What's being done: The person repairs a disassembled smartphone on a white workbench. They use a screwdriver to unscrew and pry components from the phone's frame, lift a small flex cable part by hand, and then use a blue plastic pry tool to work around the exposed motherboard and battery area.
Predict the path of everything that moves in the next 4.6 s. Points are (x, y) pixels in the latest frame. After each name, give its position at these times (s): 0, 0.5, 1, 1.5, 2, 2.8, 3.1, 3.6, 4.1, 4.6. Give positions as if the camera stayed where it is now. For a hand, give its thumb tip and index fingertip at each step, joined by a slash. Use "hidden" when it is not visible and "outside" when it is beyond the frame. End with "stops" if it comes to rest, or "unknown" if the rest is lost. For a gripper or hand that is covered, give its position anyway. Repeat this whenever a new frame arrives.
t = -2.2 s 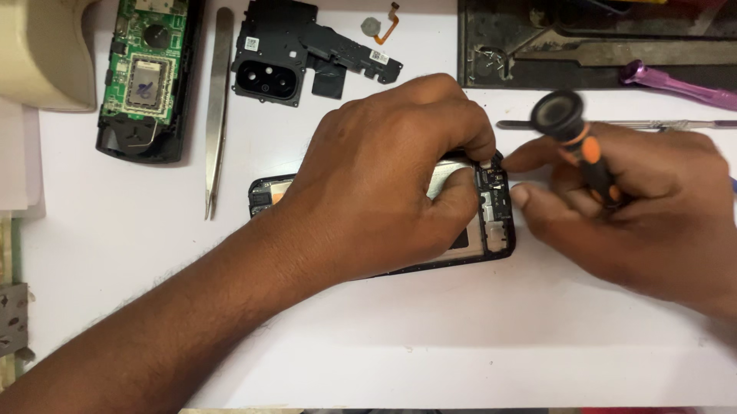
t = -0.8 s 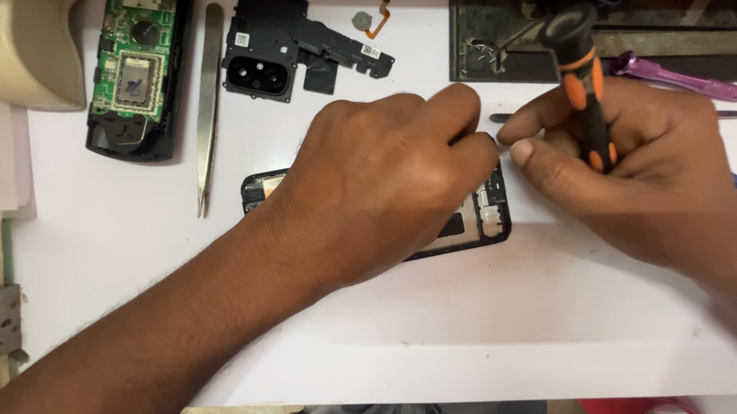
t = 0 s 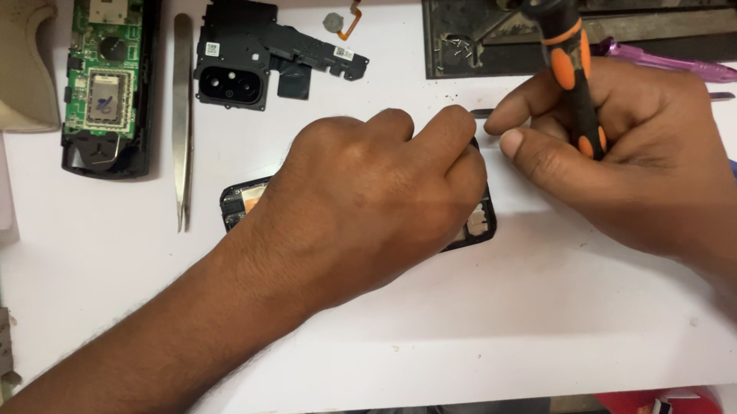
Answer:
orange and black screwdriver: (572, 75) (572, 70) (575, 68) (604, 90) (645, 71) (631, 100) (629, 103) (633, 107) (625, 111) (625, 110)
opened smartphone frame: (461, 228) (459, 228) (459, 231) (459, 231) (459, 231) (458, 231) (458, 231) (436, 227) stops
left hand: (427, 165)/(416, 180) (428, 171)/(421, 181) (425, 175)/(420, 185) (424, 173)/(409, 185) (419, 177)/(408, 186) (429, 175)/(417, 182) (432, 174)/(417, 180) (421, 177)/(420, 183) (423, 163)/(430, 165) (429, 161)/(432, 162)
right hand: (515, 143)/(512, 133) (513, 142)/(508, 130) (519, 135)/(512, 128) (678, 10)/(555, 116) (560, 88)/(537, 96) (536, 127)/(534, 130) (534, 136)/(532, 132) (529, 135)/(525, 138) (524, 137)/(521, 140) (527, 137)/(528, 140)

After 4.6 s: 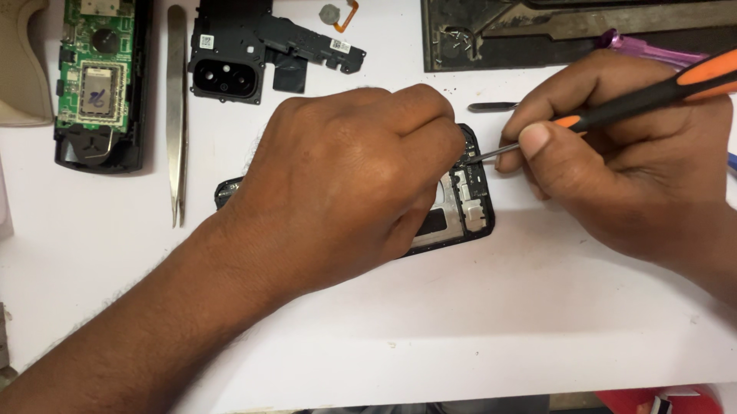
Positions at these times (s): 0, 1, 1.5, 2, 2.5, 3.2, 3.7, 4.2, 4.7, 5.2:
orange and black screwdriver: (628, 105) (629, 107) (629, 105) (627, 104) (623, 119) (633, 118) (636, 123) (633, 128) (637, 124) (637, 120)
left hand: (427, 156)/(430, 158) (426, 168)/(425, 174) (430, 170)/(428, 173) (423, 159)/(436, 147) (416, 157)/(415, 122) (412, 146)/(436, 139) stops
right hand: (528, 133)/(529, 135) (533, 135)/(532, 141) (536, 134)/(531, 136) (528, 131)/(527, 137) (522, 148)/(510, 137) (535, 139)/(523, 140) (538, 147)/(524, 150) (529, 155)/(521, 158) (532, 149)/(525, 152) (534, 148)/(531, 151)

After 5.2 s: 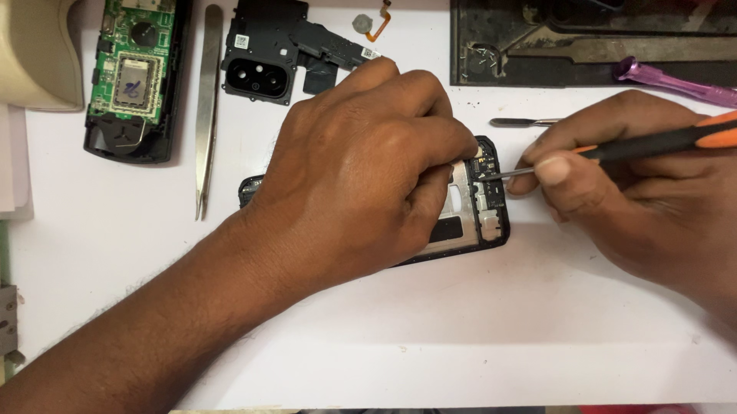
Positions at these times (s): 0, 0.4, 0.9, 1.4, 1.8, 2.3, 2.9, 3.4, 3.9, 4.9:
orange and black screwdriver: (647, 144) (645, 137) (642, 154) (642, 154) (642, 156) (635, 165) (631, 161) (642, 159) (632, 164) (637, 156)
opened smartphone frame: (439, 228) (441, 229) (441, 230) (442, 231) (442, 231) (441, 229) (442, 228) (440, 234) (424, 258) (415, 265)
left hand: (434, 156)/(456, 152) (432, 167)/(457, 148) (433, 170)/(454, 155) (431, 170)/(455, 152) (431, 172)/(455, 151) (435, 170)/(456, 152) (437, 170)/(455, 152) (441, 179)/(453, 144) (442, 191)/(442, 155) (442, 188)/(436, 171)
right hand: (546, 164)/(542, 167) (547, 165)/(553, 148) (535, 175)/(543, 160) (538, 176)/(542, 158) (536, 177)/(540, 160) (528, 180)/(538, 168) (523, 182)/(531, 171) (537, 175)/(543, 160) (525, 189)/(538, 175) (534, 173)/(541, 164)

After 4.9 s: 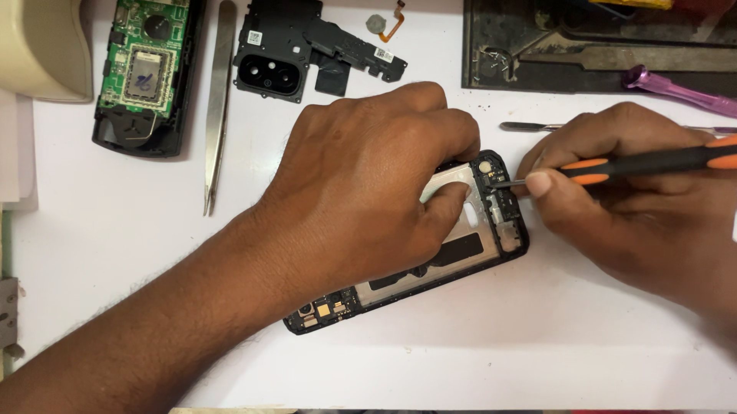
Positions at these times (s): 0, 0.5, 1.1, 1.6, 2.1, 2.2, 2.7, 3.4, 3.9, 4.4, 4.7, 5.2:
orange and black screwdriver: (645, 164) (643, 174) (650, 165) (648, 201) (636, 217) (636, 217) (633, 223) (631, 224) (645, 191) (640, 209) stops
opened smartphone frame: (420, 268) (420, 269) (422, 273) (411, 287) stops
left hand: (449, 192)/(443, 174) (458, 190)/(460, 175) (453, 200)/(451, 188) (440, 202)/(430, 205) (439, 198)/(431, 204) (440, 196)/(432, 202) (434, 198)/(426, 206) (439, 197)/(432, 202) (446, 198)/(429, 206) stops
right hand: (541, 179)/(548, 170) (533, 189)/(546, 177) (548, 183)/(553, 175) (535, 219)/(537, 202) (523, 227)/(523, 206) (519, 226)/(521, 207) (520, 225)/(524, 205) (518, 225)/(523, 208) (532, 203)/(543, 191) (533, 219)/(527, 198) (530, 219)/(523, 201) (531, 226)/(527, 209)

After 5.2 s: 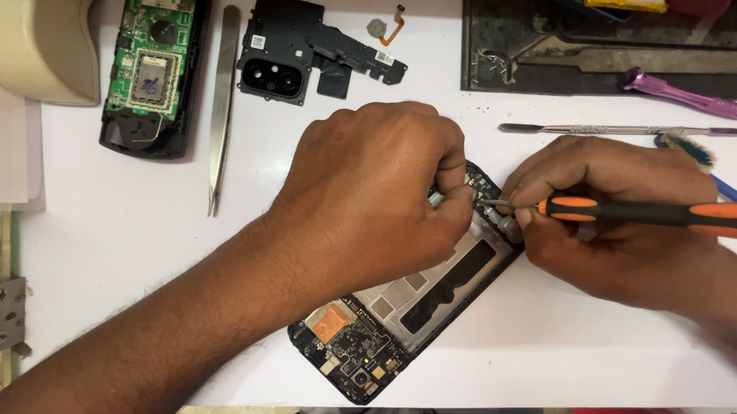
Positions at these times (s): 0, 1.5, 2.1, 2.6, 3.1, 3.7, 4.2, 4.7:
orange and black screwdriver: (636, 212) (637, 206) (628, 213) (631, 188) (625, 147) (617, 136) (611, 145) (612, 143)
left hand: (445, 197)/(430, 205) (433, 196)/(430, 196) (432, 193)/(433, 196) (437, 195)/(441, 170) stops
right hand: (529, 225)/(524, 208) (523, 212)/(516, 199) (515, 216)/(507, 201) (515, 205)/(521, 195) (520, 195)/(518, 189) (503, 187)/(512, 181) (499, 189)/(507, 187) (499, 191)/(506, 190)

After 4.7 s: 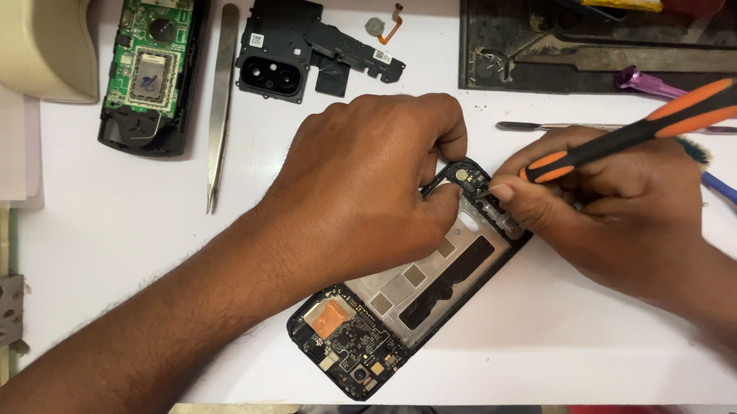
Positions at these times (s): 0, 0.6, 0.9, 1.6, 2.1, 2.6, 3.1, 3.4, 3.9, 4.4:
orange and black screwdriver: (610, 143) (617, 142) (622, 143) (619, 142) (646, 126) (657, 175) (626, 207) stops
opened smartphone frame: (409, 278) (410, 279) (410, 279) (410, 279) (407, 277) (405, 255) stops
left hand: (432, 194)/(438, 169) (433, 194)/(438, 170) (435, 194)/(441, 169) (433, 194)/(438, 170) (427, 192)/(437, 174) (436, 177)/(449, 173) stops
right hand: (498, 191)/(505, 189) (506, 188)/(511, 187) (508, 186)/(514, 185) (503, 188)/(509, 187) (532, 162)/(530, 169) (537, 197)/(528, 188) (518, 225)/(494, 206) (518, 231)/(491, 212) (524, 227)/(494, 211) (519, 223)/(495, 207)

